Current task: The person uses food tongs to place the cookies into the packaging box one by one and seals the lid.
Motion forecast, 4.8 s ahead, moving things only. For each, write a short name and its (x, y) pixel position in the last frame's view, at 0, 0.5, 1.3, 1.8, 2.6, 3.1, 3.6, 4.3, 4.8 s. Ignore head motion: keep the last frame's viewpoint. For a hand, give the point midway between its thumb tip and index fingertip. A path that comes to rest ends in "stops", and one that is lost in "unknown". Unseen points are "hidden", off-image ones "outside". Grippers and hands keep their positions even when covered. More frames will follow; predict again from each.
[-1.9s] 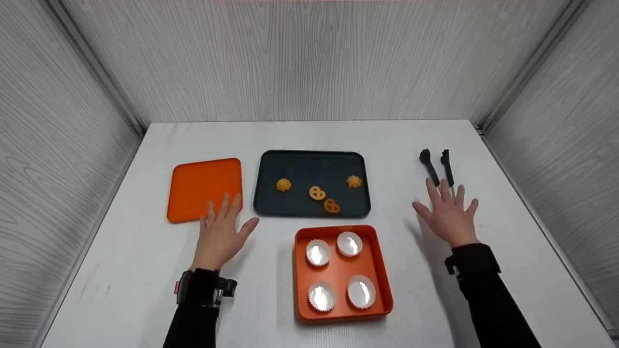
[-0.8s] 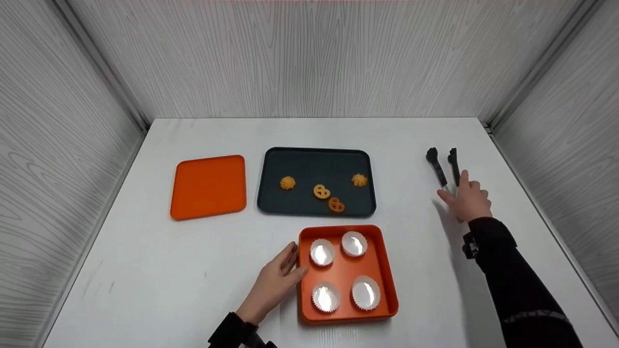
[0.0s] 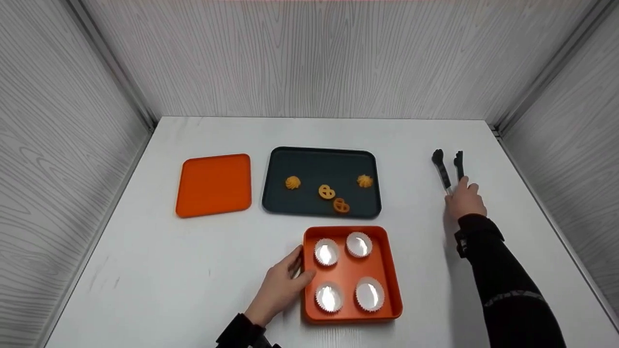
black food tongs: (454, 180) (458, 180) (399, 182) (390, 189) (389, 186) (389, 185) (392, 191) (396, 207) (398, 240)
golden swirl cookie: (365, 181) (365, 181) (365, 181) (365, 181) hidden hidden hidden (356, 197) (358, 235)
right hand: (453, 182) (462, 182) (407, 186) (399, 194) (399, 194) (401, 192) (403, 197) (412, 218) (417, 247)

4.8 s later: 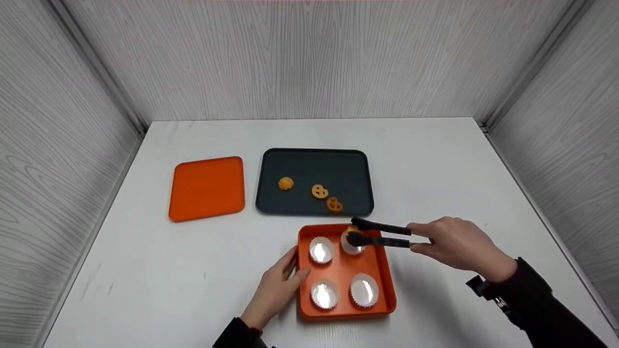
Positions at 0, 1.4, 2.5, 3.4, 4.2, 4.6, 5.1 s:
black food tongs: (390, 235) (383, 242) (361, 203) (363, 203) (359, 199) (360, 199) (365, 198)
golden swirl cookie: (351, 232) (350, 245) stops
right hand: (410, 242) (401, 244) (374, 208) (375, 207) (376, 201) (372, 203) (382, 204)

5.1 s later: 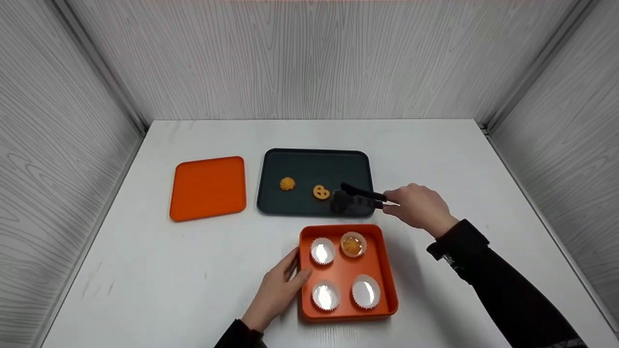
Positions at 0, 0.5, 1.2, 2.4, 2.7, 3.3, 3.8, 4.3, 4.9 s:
black food tongs: (367, 199) (373, 202) (362, 242) (353, 248) (353, 248) (359, 242) (365, 223) (364, 208) (354, 204)
brown pretzel cookie: hidden (336, 195) (321, 238) (320, 248) stops
right hand: (384, 206) (392, 213) (377, 243) (370, 250) (370, 250) (374, 245) (380, 231) (377, 214) (364, 206)

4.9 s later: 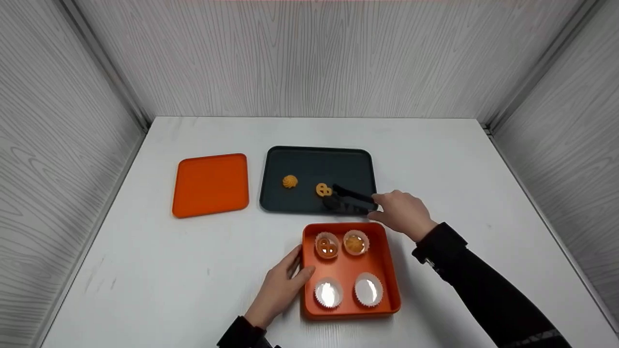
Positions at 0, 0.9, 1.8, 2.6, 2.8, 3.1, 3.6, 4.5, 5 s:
black food tongs: (357, 202) (350, 195) (348, 193) (358, 192) (364, 193) (375, 199) (394, 217) (409, 267) (401, 278)
golden pretzel cookie: (324, 189) (324, 189) hidden hidden (329, 189) (338, 192) (350, 208) (366, 268) (365, 280)
right hand: (367, 204) (360, 194) (359, 194) (371, 200) (379, 204) (393, 213) (410, 229) (435, 273) (424, 281)

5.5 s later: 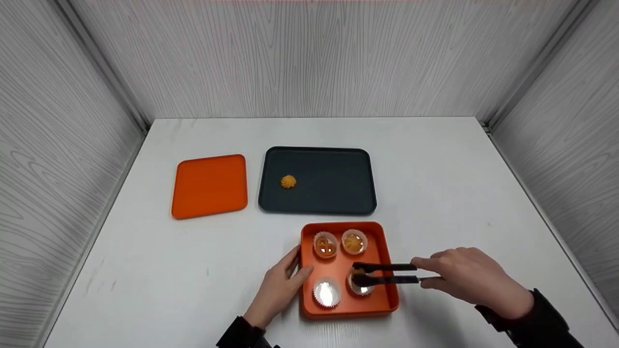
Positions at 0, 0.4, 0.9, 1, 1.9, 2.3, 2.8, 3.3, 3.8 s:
black food tongs: (395, 274) (396, 273) (398, 272) (399, 268) (387, 221) (373, 209) (349, 199) (330, 193) (319, 188)
right hand: (417, 276) (418, 276) (419, 274) (419, 270) (405, 227) (390, 214) (362, 200) (342, 193) (329, 188)

